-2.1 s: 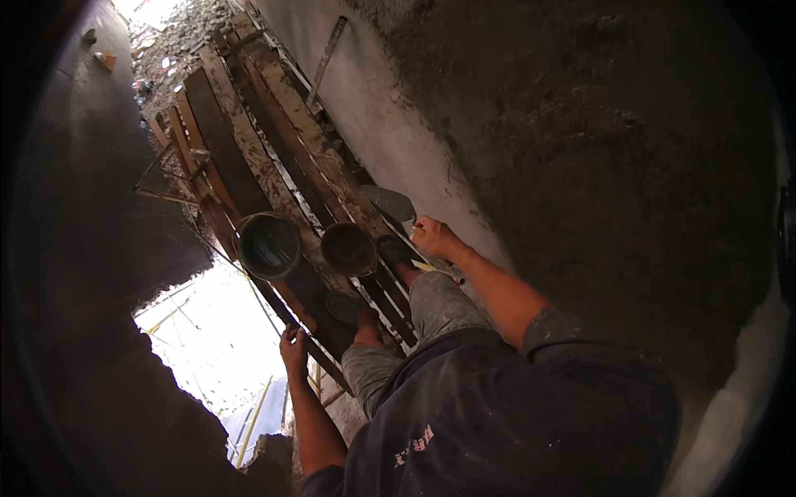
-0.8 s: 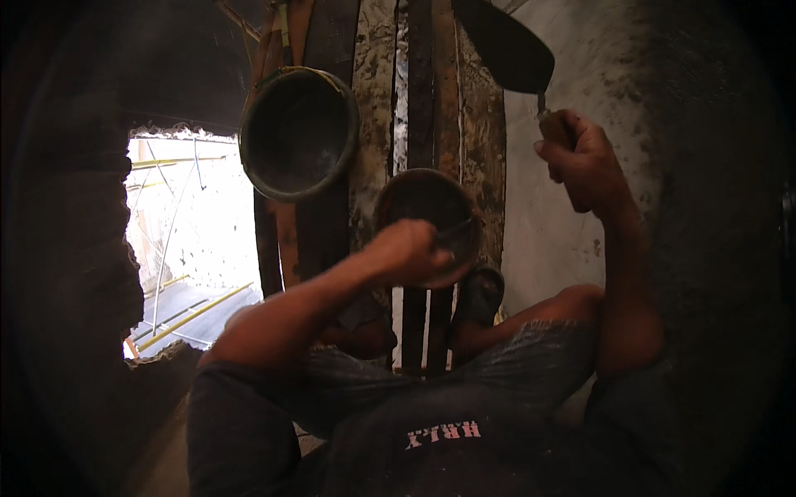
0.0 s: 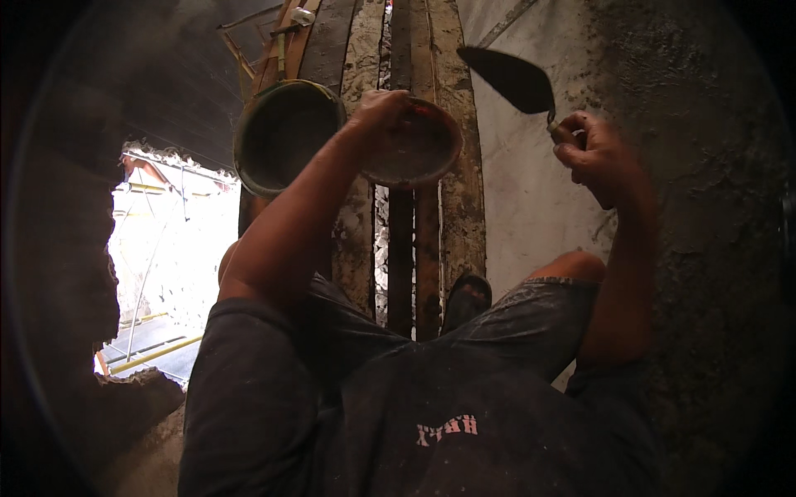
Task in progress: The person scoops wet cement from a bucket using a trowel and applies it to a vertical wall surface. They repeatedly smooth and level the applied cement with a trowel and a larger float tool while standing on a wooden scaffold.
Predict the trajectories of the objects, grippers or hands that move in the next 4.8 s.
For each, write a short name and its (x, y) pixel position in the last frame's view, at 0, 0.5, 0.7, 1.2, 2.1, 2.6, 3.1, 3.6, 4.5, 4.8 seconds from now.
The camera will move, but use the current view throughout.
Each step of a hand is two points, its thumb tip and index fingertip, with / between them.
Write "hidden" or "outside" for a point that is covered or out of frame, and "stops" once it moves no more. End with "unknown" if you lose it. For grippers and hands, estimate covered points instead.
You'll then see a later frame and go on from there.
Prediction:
pointed steel trowel with wooden handle: (537, 102) (449, 111) (417, 152) (434, 167) stops
left hand: (410, 98)/(410, 105) (358, 145)/(343, 145) (367, 162)/(361, 158) (315, 148)/(311, 148) (443, 121)/(446, 114) (377, 134)/(370, 120) (379, 104)/(369, 92) (359, 140)/(366, 104) (318, 149)/(310, 145) (321, 152)/(314, 150)
right hand: (557, 144)/(558, 136) (467, 122)/(472, 121) (422, 151)/(428, 147) (411, 141)/(418, 144) (400, 132)/(392, 126) (414, 160)/(418, 161) (435, 176)/(437, 171) (437, 155)/(439, 138) (349, 137)/(349, 128) (300, 129)/(300, 135)

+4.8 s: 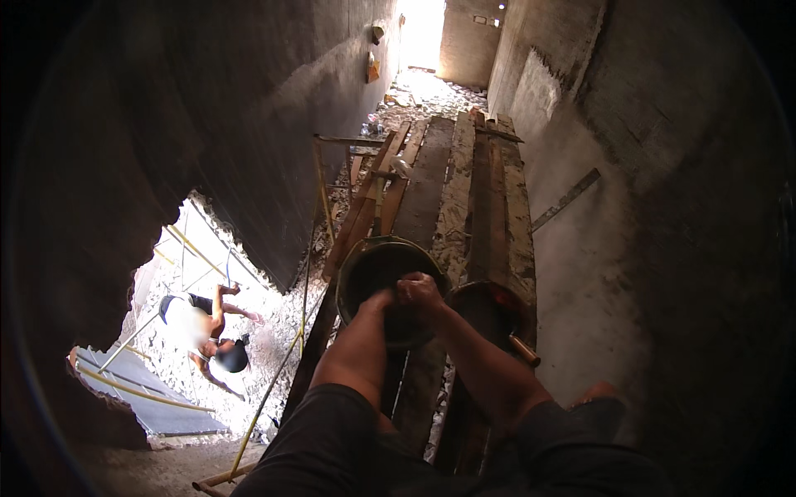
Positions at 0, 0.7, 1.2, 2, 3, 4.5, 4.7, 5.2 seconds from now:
left hand: (402, 304)/(393, 299) (412, 305)/(404, 303) (419, 294)/(413, 292) (403, 293)/(404, 289) (378, 273)/(377, 272) (374, 270)/(369, 261) (377, 270)/(372, 263) (381, 277)/(373, 275)
right hand: (400, 281)/(398, 286) (379, 294)/(372, 297) (422, 294)/(426, 299) (400, 294)/(403, 301) (529, 329)/(529, 323) (564, 312)/(567, 303) (565, 316)/(568, 309) (557, 318)/(560, 303)

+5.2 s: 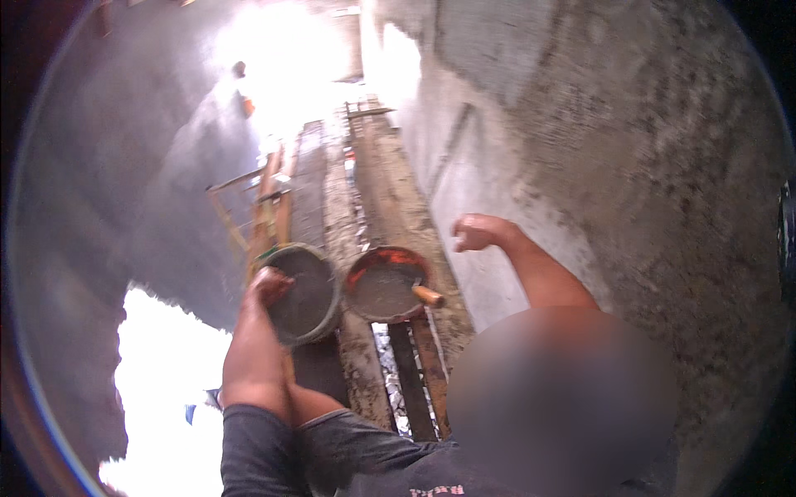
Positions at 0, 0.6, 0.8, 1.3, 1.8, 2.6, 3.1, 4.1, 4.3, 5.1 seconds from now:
left hand: (287, 286)/(280, 287) (277, 174)/(243, 158) (277, 161)/(238, 145) (289, 186)/(278, 185) (289, 188)/(278, 183) (288, 190)/(277, 190) (279, 177)/(237, 157) (273, 172)/(230, 157) (273, 171)/(229, 156) (267, 168)/(223, 158)

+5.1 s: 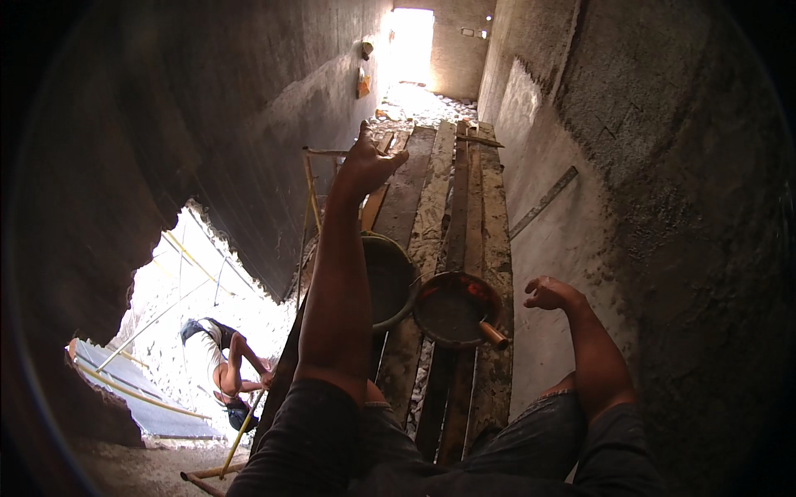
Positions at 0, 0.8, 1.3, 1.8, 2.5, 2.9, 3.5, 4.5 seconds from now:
pointed steel trowel with wooden handle: (483, 324) (483, 324) hidden hidden (468, 310) (481, 295) (625, 303) (766, 276)
left hand: (402, 155)/(357, 126) (395, 166)/(376, 153) (356, 275)/(355, 282) (369, 277)/(372, 281) (451, 281)/(445, 267) (422, 292)/(419, 266) (426, 290)/(421, 267) (424, 280)/(415, 266)
right hand: (526, 306)/(530, 293) (483, 313)/(482, 307) (464, 319)/(459, 310) (458, 318)/(453, 308) (463, 339)/(464, 330) (490, 325)/(489, 311) (610, 329)/(617, 329) (773, 287)/(776, 311)

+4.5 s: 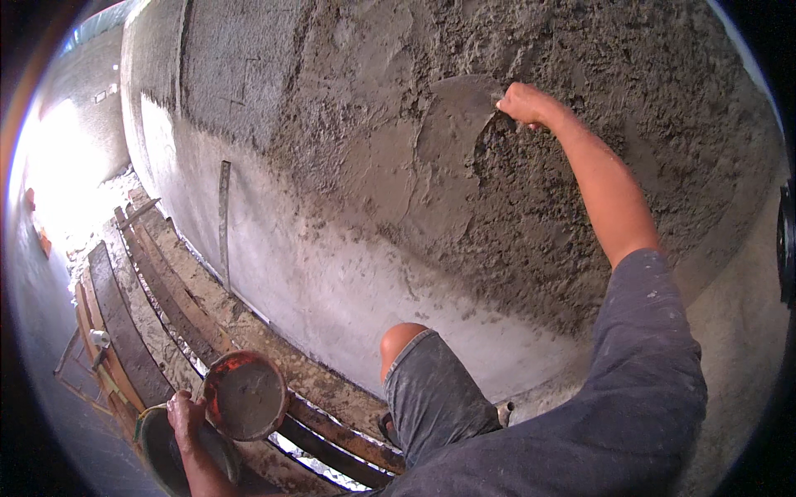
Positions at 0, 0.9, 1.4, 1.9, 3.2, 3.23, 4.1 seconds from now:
pointed steel trowel with wooden handle: (483, 99) (537, 31) (550, 28) (455, 64) (440, 84) (446, 80) (446, 156)
right hand: (500, 101)/(520, 116) (554, 39)/(569, 54) (563, 53)/(575, 57) (456, 104)/(471, 117) (454, 86)/(469, 94) (458, 82)/(473, 91) (464, 164)/(467, 159)

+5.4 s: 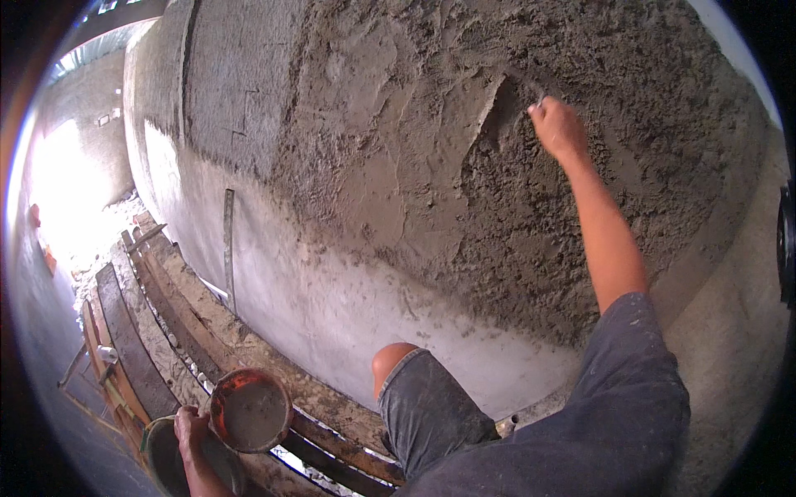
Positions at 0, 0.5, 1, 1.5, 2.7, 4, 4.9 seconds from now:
pointed steel trowel with wooden handle: (535, 96) (510, 111) (534, 63) hidden (509, 63) (485, 99) (509, 16)
left hand: (206, 418)/(195, 416) (205, 419)/(193, 414) (208, 415)/(192, 412) (66, 298)/(42, 298) (244, 425)/(220, 401) (228, 424)/(218, 417) (228, 423)/(219, 416)
right hand: (534, 108)/(545, 111) (517, 134)/(527, 139) (546, 89)/(553, 83) (527, 119)/(536, 110) (514, 74)/(522, 89) (504, 104)/(518, 112) (513, 20)/(524, 36)

